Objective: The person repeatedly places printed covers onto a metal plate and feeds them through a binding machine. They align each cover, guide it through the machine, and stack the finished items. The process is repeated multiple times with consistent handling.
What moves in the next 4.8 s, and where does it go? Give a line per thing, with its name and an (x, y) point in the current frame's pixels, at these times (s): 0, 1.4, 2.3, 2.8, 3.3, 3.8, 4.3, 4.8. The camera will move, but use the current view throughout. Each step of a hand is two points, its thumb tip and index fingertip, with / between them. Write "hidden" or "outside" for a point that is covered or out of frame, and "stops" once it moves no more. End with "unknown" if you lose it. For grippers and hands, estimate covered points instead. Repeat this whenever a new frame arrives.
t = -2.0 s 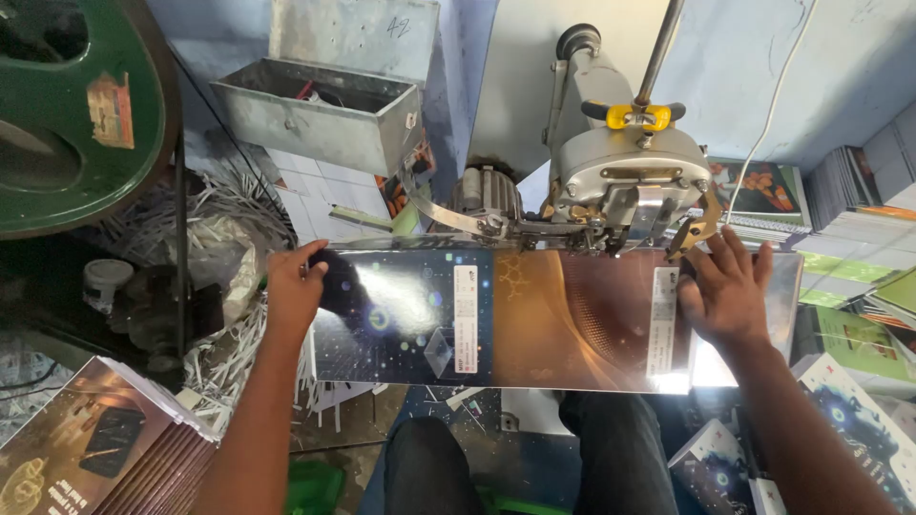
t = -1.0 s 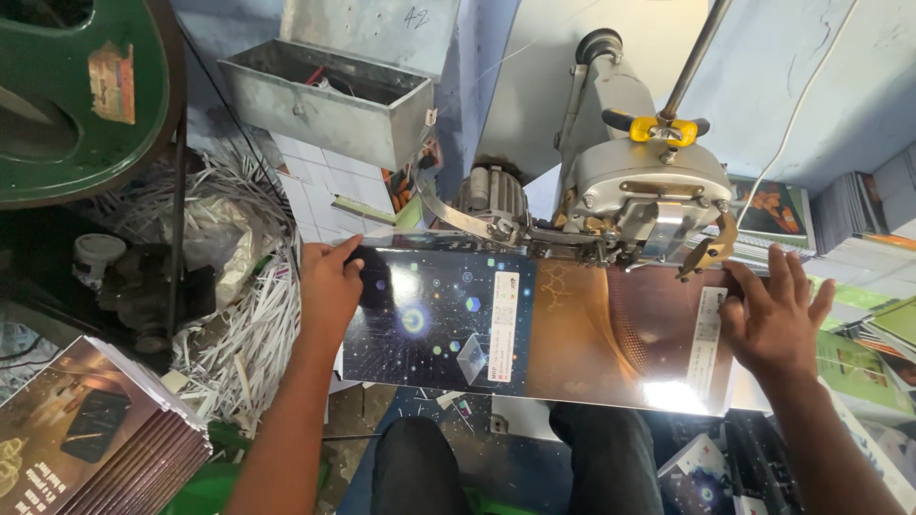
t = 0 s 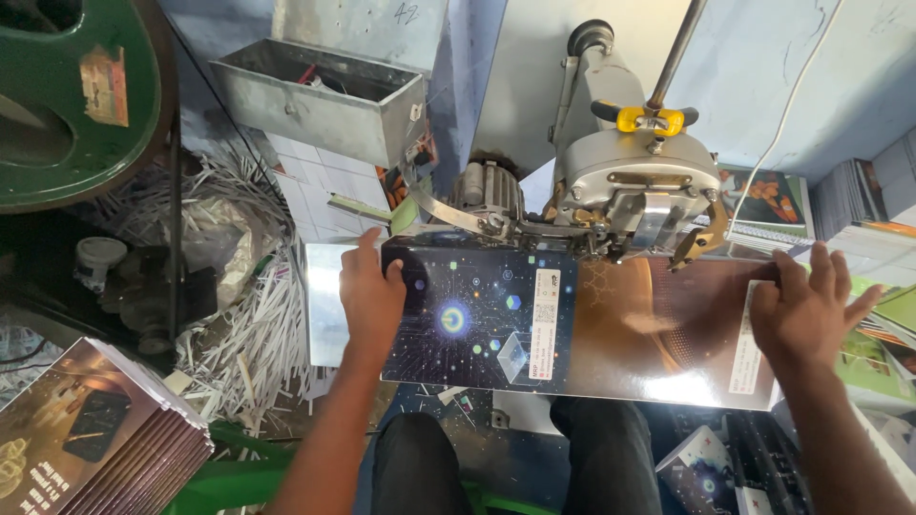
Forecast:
blue and brown printed booklet: (575, 323) (656, 320) (708, 318) (756, 329) (778, 328) (776, 320) (783, 321) (786, 328)
left hand: (396, 262)/(378, 230) (469, 290)/(467, 259) (513, 290)/(518, 258) (560, 297)/(567, 267) (580, 296)/(586, 265) (584, 296)/(591, 265) stops
right hand: (770, 287)/(780, 260) (650, 282)/(665, 250) (659, 282)/(666, 248) (627, 287)/(637, 248) (640, 285)/(648, 249) (642, 284)/(651, 247) (647, 287)/(653, 246) (781, 317)/(749, 238)

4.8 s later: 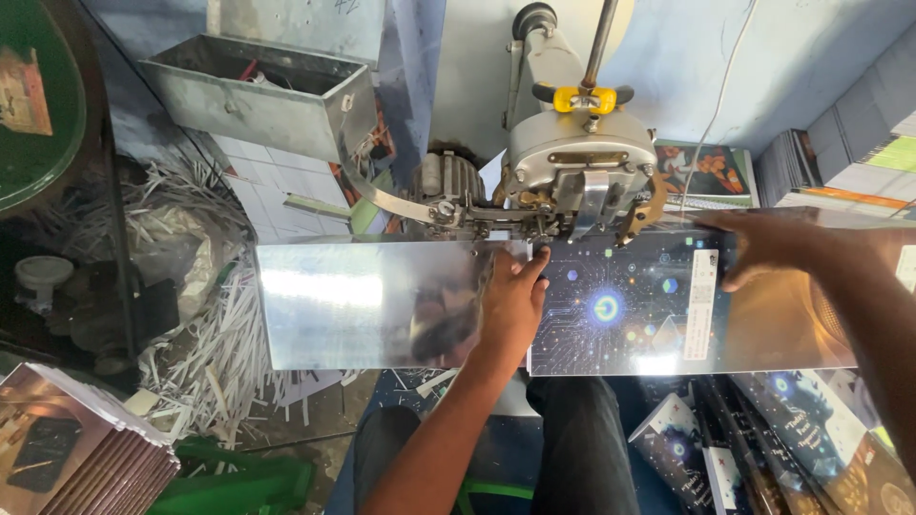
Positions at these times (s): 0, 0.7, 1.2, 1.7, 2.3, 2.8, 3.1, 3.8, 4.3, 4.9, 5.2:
blue and brown printed booklet: (727, 300) (765, 304) (821, 357) outside outside (870, 448) (890, 447) (820, 453) stops
left hand: (544, 282)/(548, 252) (546, 289)/(547, 248) (545, 288)/(546, 249) (543, 290)/(543, 249) (542, 291)/(543, 251) (544, 289)/(544, 249) (541, 291)/(542, 249) (529, 292)/(530, 261) (465, 294)/(463, 289) (379, 300)/(370, 278) (337, 317)/(328, 307)
right hand: (727, 291)/(695, 217) (781, 292)/(774, 244) (851, 366)/(859, 345) outside outside (826, 478)/(831, 431) (850, 437)/(884, 399) (740, 333)/(767, 289) (611, 321)/(616, 274) (443, 315)/(423, 278) (390, 312)/(367, 277)

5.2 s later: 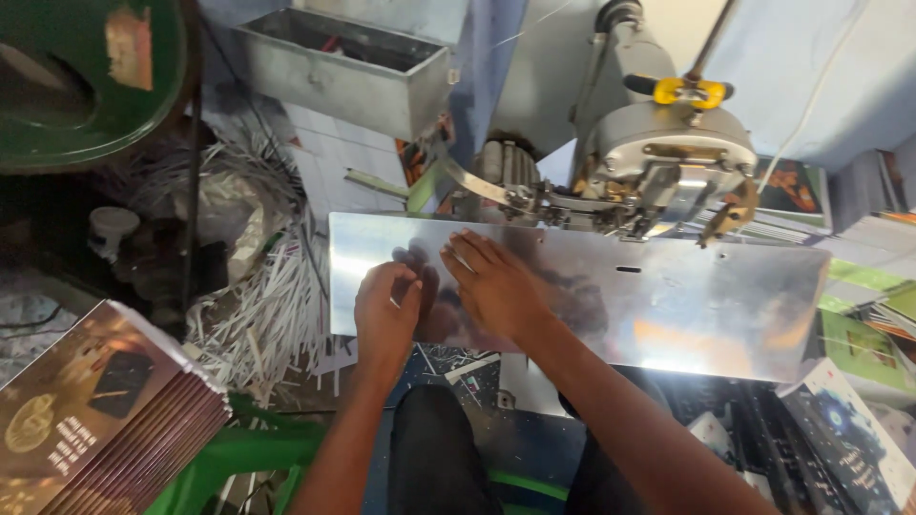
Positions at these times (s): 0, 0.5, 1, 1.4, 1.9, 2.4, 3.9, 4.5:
blue and brown printed booklet: (50, 408) (50, 408) (50, 408) outside outside outside outside outside
left hand: (414, 287)/(407, 276) (344, 316)/(320, 287) (202, 371)/(140, 341) (206, 399)/(134, 371) (199, 417)/(166, 386) (251, 422)/(224, 385) (185, 378)/(165, 354) (184, 378)/(167, 349)
right hand: (463, 288)/(446, 251) (402, 266)/(393, 222) (404, 264)/(397, 219) (399, 265)/(393, 220) (396, 263)/(391, 218) (275, 393)/(284, 366) (272, 400)/(272, 355) (275, 407)/(279, 413)

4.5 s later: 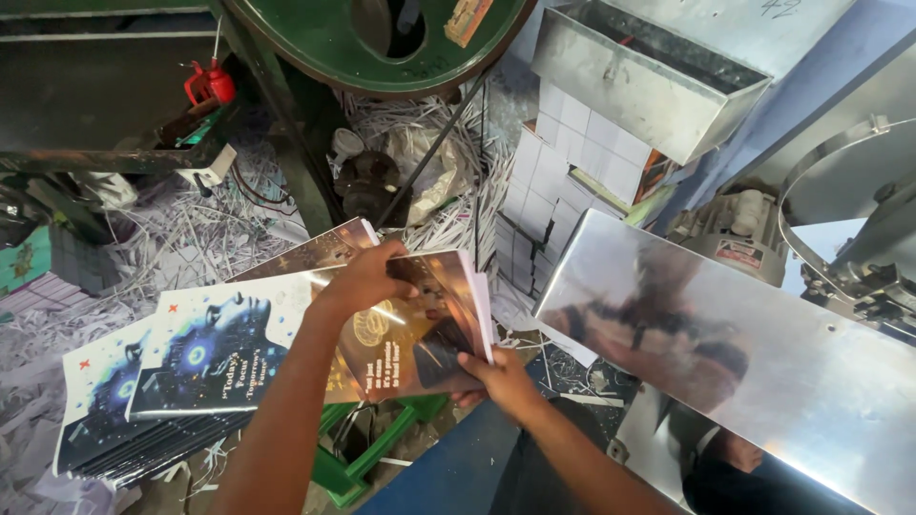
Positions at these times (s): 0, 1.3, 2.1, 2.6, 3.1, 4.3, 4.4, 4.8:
blue and brown printed booklet: (315, 340) (356, 324) (388, 317) (380, 279) (361, 272) (484, 196) (519, 203) (601, 250)
left hand: (413, 294)/(407, 263) (236, 290)/(236, 266) (245, 316)/(235, 320) (158, 340)/(169, 308) (130, 248)/(116, 226) (278, 89)/(277, 70) (321, 91)/(323, 72) (428, 134)/(434, 119)
right hand: (463, 356)/(457, 361) (531, 343)/(523, 346) (564, 331)/(551, 333) (564, 302)/(553, 304) (593, 251)/(553, 273) (693, 297)/(679, 278) (719, 301)/(706, 281) (796, 326)/(776, 335)

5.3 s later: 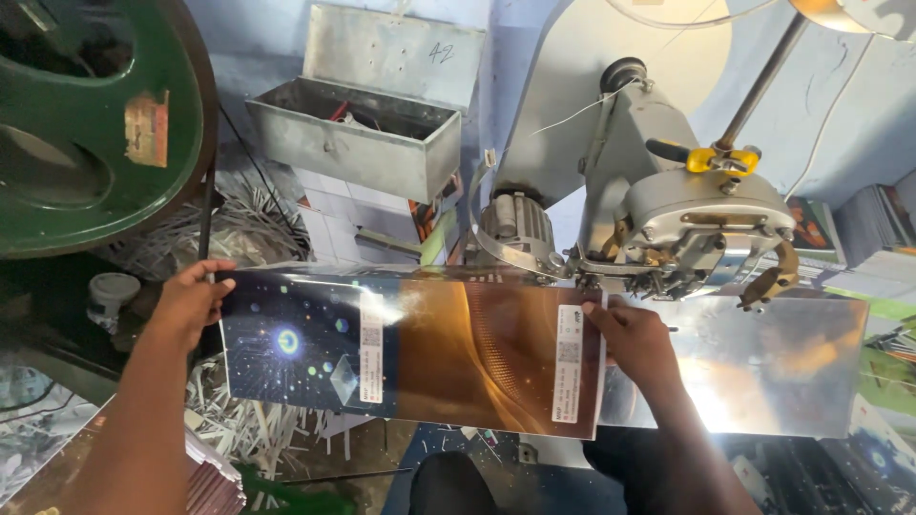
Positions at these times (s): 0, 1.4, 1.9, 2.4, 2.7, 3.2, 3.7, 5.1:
blue and brown printed booklet: (401, 348) (485, 347) (496, 352) (500, 351) (502, 350) (534, 355) (540, 353) (586, 357)
left hand: (232, 285)/(233, 269) (314, 287)/(316, 271) (323, 291)/(325, 273) (328, 289)/(328, 271) (329, 292)/(322, 264) (357, 294)/(344, 275) (366, 289)/(343, 276) (408, 297)/(398, 273)
right hand: (591, 307)/(592, 320) (677, 318)/(725, 304) (696, 322)/(697, 290) (700, 322)/(702, 291) (703, 323)/(703, 291) (736, 324)/(741, 300) (742, 325)/(748, 298) (792, 324)/(789, 297)

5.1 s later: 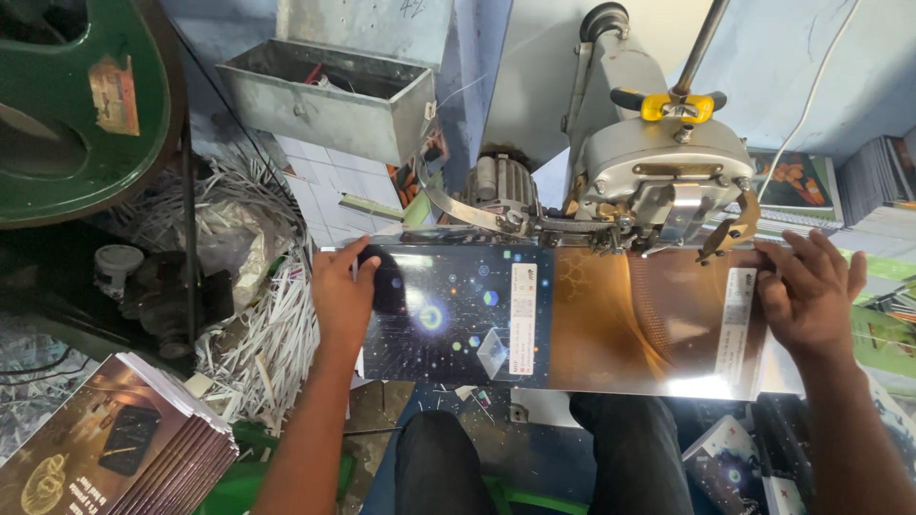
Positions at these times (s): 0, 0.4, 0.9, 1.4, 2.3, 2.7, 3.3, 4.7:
blue and brown printed booklet: (552, 318) (587, 315) (597, 314) (650, 316) (679, 315) (734, 311) (750, 318) (825, 323)
left hand: (376, 262)/(364, 238) (411, 263)/(399, 239) (417, 260)/(396, 236) (467, 283)/(459, 253) (494, 281)/(492, 252) (541, 281)/(539, 253) (558, 282)/(556, 254) (610, 306)/(613, 269)
right hand: (764, 280)/(763, 252) (803, 282)/(804, 255) (817, 278)/(817, 252) (689, 278)/(690, 250) (671, 272)/(674, 240) (692, 276)/(697, 243) (694, 275)/(713, 257) (681, 283)/(688, 244)

